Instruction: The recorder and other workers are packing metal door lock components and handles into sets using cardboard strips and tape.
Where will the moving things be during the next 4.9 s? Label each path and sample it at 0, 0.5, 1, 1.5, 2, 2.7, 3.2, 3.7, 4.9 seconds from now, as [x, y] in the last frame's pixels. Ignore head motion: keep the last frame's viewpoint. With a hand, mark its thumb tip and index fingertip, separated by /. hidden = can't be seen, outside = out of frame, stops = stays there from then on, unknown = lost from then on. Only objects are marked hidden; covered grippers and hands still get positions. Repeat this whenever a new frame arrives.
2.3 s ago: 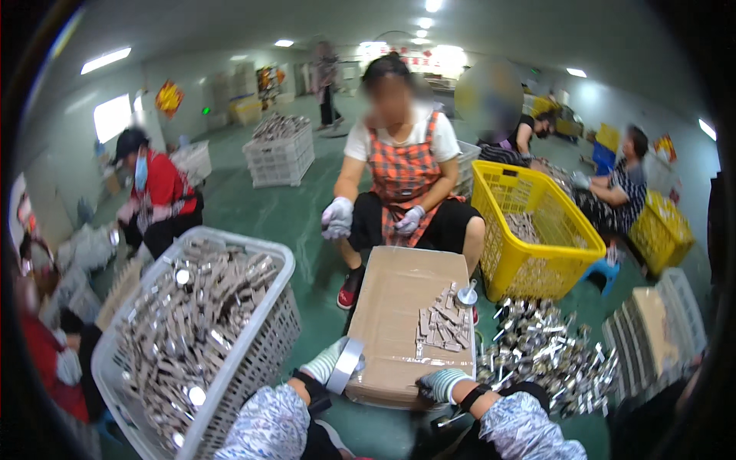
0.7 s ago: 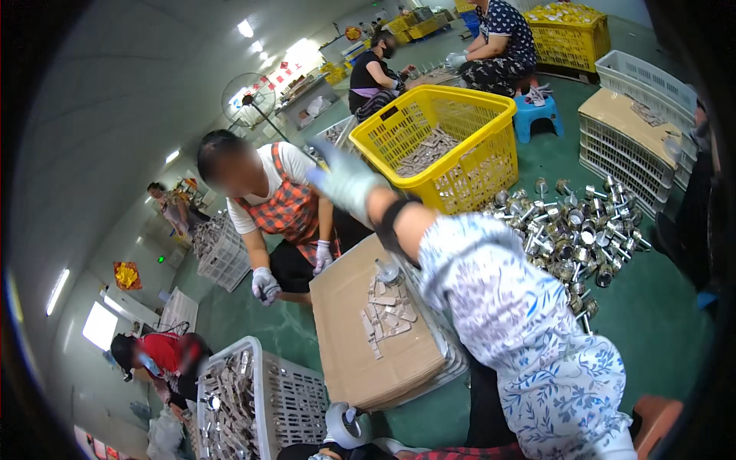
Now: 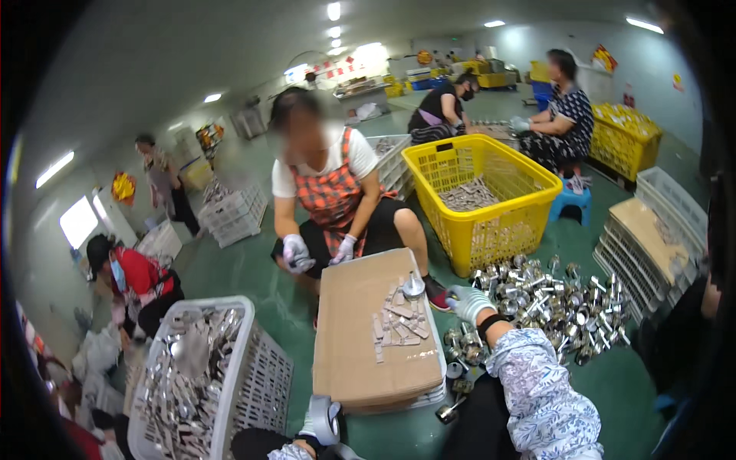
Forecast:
yellow utility knife: hidden hidden hidden hidden [398, 359] [388, 360] hidden hidden [394, 316]
left hand: [338, 413]/[332, 412] [340, 409]/[331, 401] [336, 419]/[336, 421] [332, 418]/[333, 415] [328, 407]/[324, 395] [331, 406]/[332, 396] [335, 421]/[335, 420] [335, 424]/[339, 416] [338, 422]/[341, 423]
right hand: [446, 301]/[448, 293] [445, 313]/[450, 303] [406, 197]/[412, 176] [376, 199]/[379, 189] [405, 362]/[404, 355] [397, 359]/[399, 354] [377, 262]/[380, 238] [338, 134]/[332, 102] [403, 317]/[404, 309]

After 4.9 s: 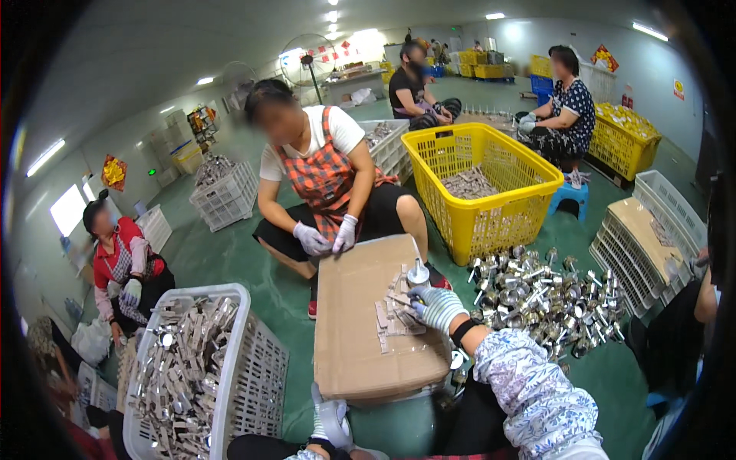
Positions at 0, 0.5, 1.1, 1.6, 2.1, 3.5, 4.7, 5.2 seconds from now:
roll of grey tape: [335, 423] [339, 417] [355, 422] [354, 420] [352, 419] [349, 418] [342, 415] [336, 417]
yellow utility knife: [405, 301] [405, 298] [412, 301] [403, 303] [403, 303] [385, 363] [380, 365] [372, 365]
left hand: [342, 411]/[345, 412] [334, 392]/[316, 374] [345, 412]/[345, 398] [349, 414]/[347, 395] [346, 402]/[348, 397] [342, 391]/[345, 395] [344, 404]/[342, 403] [342, 396]/[344, 400]
right hand: [414, 303]/[414, 295] [413, 304]/[413, 297] [421, 306]/[421, 297] [414, 310]/[414, 303] [413, 313]/[413, 304] [387, 368]/[390, 360] stops

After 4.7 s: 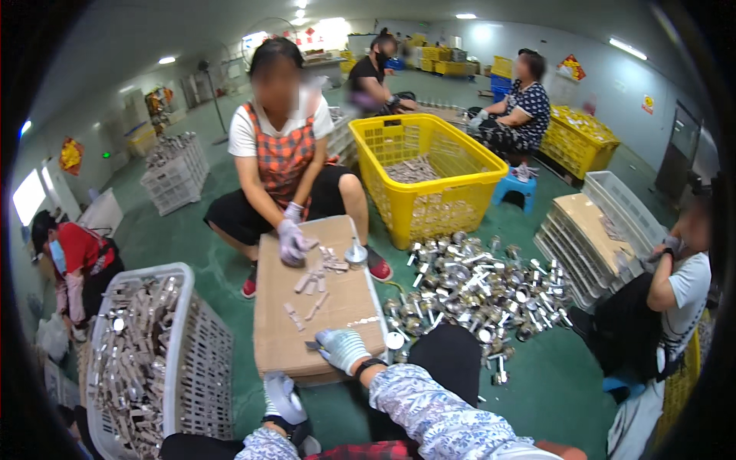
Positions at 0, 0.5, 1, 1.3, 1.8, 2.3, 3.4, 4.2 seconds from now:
yellow utility knife: [315, 346] [307, 347] [303, 352] [311, 340] [315, 346] [317, 343] [313, 343] [330, 326]
right hand: [316, 349]/[319, 342] [318, 347]/[321, 341] [319, 350]/[322, 344] [313, 345]/[316, 339] [321, 346]/[324, 339] [323, 346]/[324, 337] [316, 346]/[323, 337] [304, 300]/[298, 286]

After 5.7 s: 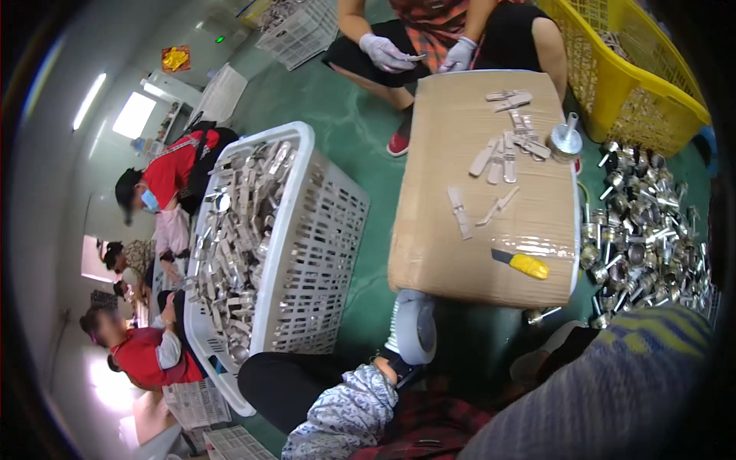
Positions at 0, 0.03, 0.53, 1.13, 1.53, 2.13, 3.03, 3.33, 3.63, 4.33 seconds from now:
roll of grey tape: [416, 329] [417, 329] [424, 324] [406, 309] [404, 305] [404, 304] [406, 313] [407, 319] [405, 324] hidden
yellow utility knife: [521, 263] [521, 263] [521, 263] [497, 256] [500, 256] [504, 257] [514, 252] [528, 197] [541, 180] hidden
left hand: [427, 297]/[432, 286] [426, 300]/[430, 290] [432, 293]/[438, 297] [429, 328]/[428, 301] [426, 325]/[426, 297] [425, 327]/[424, 300] [428, 326]/[428, 310] [423, 318]/[426, 301] [422, 323]/[423, 303] [425, 316]/[423, 290]
right hand: outside outside [534, 376]/[517, 350] [518, 260]/[515, 248] [519, 268]/[515, 251] [528, 273]/[521, 257] [531, 260]/[526, 249] [526, 209]/[525, 158] [538, 199]/[537, 158] [495, 283]/[498, 270]

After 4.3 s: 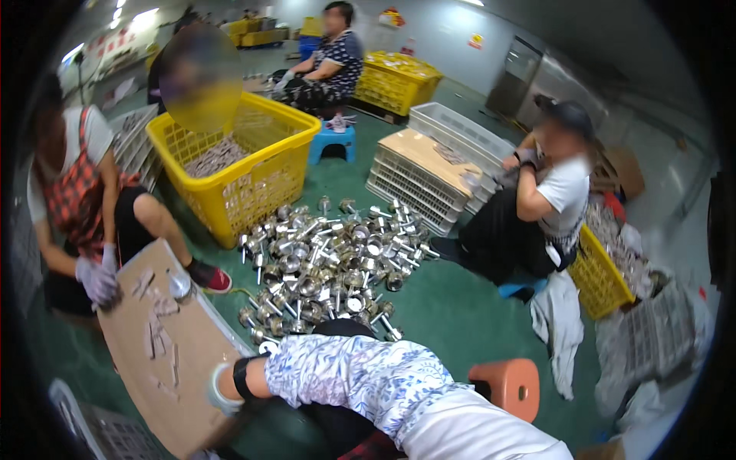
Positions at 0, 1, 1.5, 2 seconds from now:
yellow utility knife: hidden [218, 404] [237, 400] [241, 386]
left hand: outside/[210, 449] outside/[213, 451] outside [216, 448]/[221, 445]
right hand: [228, 408]/[225, 399] [235, 408]/[233, 397] [244, 407]/[241, 398] [248, 400]/[247, 386]

